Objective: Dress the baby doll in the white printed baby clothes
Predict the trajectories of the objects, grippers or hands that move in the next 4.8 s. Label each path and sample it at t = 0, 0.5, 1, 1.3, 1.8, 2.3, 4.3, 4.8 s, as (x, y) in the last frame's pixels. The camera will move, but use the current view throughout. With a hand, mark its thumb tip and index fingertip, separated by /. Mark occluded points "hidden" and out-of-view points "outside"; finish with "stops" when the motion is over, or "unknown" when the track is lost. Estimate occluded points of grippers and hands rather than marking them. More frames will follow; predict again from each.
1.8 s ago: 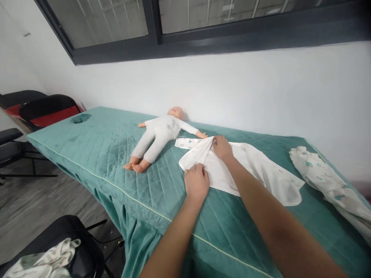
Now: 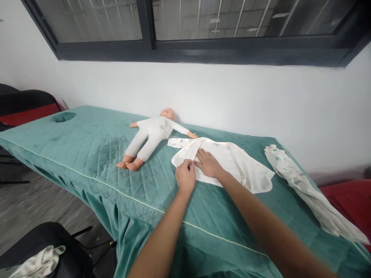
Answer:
baby doll: (155, 129) (155, 129) (155, 129) (155, 129) (155, 129) (155, 129) (187, 137) (224, 152)
left hand: (190, 165)/(193, 163) (188, 165)/(192, 163) (189, 165)/(192, 163) (189, 165)/(192, 163) (189, 165)/(193, 163) (189, 165)/(193, 163) (181, 136)/(183, 138) (217, 152)/(213, 150)
right hand: (194, 162)/(196, 152) (193, 176)/(191, 163) (248, 161)/(243, 158) (257, 164)/(260, 169) (240, 156)/(239, 150) (217, 152)/(226, 148) (198, 110)/(200, 118) (226, 127)/(223, 132)

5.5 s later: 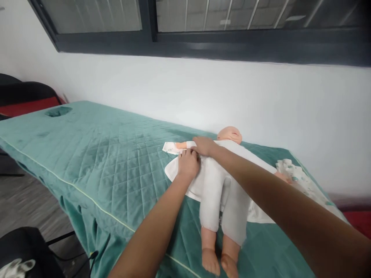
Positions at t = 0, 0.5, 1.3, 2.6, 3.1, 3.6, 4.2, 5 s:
baby doll: (227, 174) (237, 172) (239, 174) (238, 173) (233, 172) (225, 168) (225, 167) (220, 172)
white printed baby shirt: (196, 176) (204, 176) (204, 175) (204, 174) (200, 172) (208, 165) (208, 154) (206, 163)
left hand: (197, 157)/(197, 154) (185, 149)/(188, 152) (182, 149)/(185, 152) (191, 150)/(189, 149) (195, 148)/(195, 147) (218, 141)/(219, 144) (222, 177)/(227, 167) (204, 192)/(206, 193)
right hand: (192, 148)/(194, 144) (194, 146)/(200, 144) (197, 152)/(204, 152) (231, 146)/(232, 142) (254, 159)/(259, 156) (236, 162)/(242, 154) stops

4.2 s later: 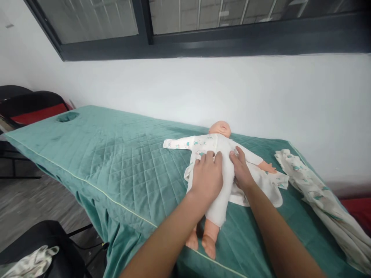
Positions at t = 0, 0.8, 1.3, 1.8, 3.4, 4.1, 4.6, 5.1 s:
baby doll: (220, 158) (217, 163) (218, 162) (215, 161) (211, 151) (212, 157) (213, 162) (213, 162)
white printed baby shirt: (204, 147) (202, 155) (203, 156) (205, 155) hidden (257, 155) (225, 148) (221, 151)
left hand: (216, 167)/(221, 158) (200, 181)/(203, 182) (185, 174)/(190, 172) (186, 183)/(188, 184) (260, 161)/(250, 159) unknown
right hand: (232, 154)/(237, 146) (230, 153)/(236, 147) (232, 154)/(236, 147) (253, 155)/(249, 159) unknown

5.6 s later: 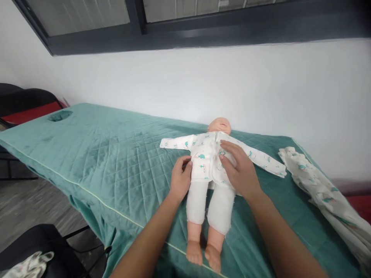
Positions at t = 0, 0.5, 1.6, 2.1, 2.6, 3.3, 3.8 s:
white printed baby shirt: (212, 156) (214, 157) (214, 159) (216, 151) stops
left hand: (191, 162)/(194, 158) (189, 188)/(192, 178) (187, 160)/(190, 159) (195, 136)/(199, 134) (194, 146)/(195, 144) (206, 175)/(209, 160) (204, 171)/(207, 162)
right hand: (221, 158)/(217, 148) (229, 185)/(231, 166) (245, 177)/(240, 173) (242, 146)/(229, 149) (242, 159)/(239, 156) (231, 180)/(228, 174) (241, 186)/(238, 177)

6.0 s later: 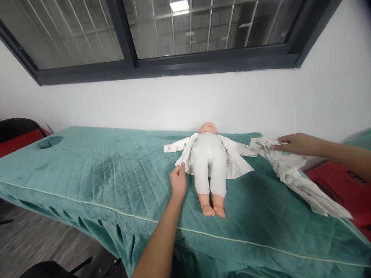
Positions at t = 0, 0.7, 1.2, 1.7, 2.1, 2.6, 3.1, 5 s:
white printed baby pants: (293, 171) (281, 213) hidden (202, 201) (186, 194) (199, 194) (197, 204) (214, 231)
left hand: (183, 164)/(180, 176) (237, 155)/(226, 139) (189, 131)/(179, 133) (202, 171)/(197, 176) (184, 155)/(191, 155) (202, 180)/(205, 167) (197, 173)/(203, 165) (223, 214)/(221, 213)
right hand: (272, 142)/(279, 145) (234, 145)/(242, 136) (248, 192)/(229, 169) unknown

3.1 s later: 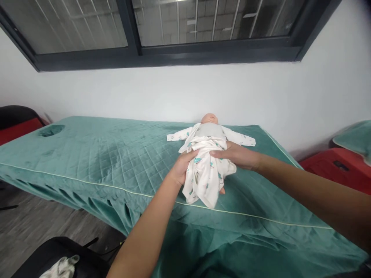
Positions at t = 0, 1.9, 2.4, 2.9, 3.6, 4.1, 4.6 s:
white printed baby pants: (206, 170) (214, 195) (216, 180) (214, 170) (210, 167) (216, 162) (210, 165)
left hand: (203, 151)/(208, 147) (224, 188)/(222, 188) (231, 165)/(230, 164) (226, 151)/(225, 151) (210, 148)/(207, 148) (216, 156)/(214, 154) (204, 144)/(205, 148)
right hand: (211, 153)/(203, 150) (227, 185)/(223, 182) (234, 173)/(229, 166) (232, 154)/(231, 152) (212, 153)/(212, 151) unknown

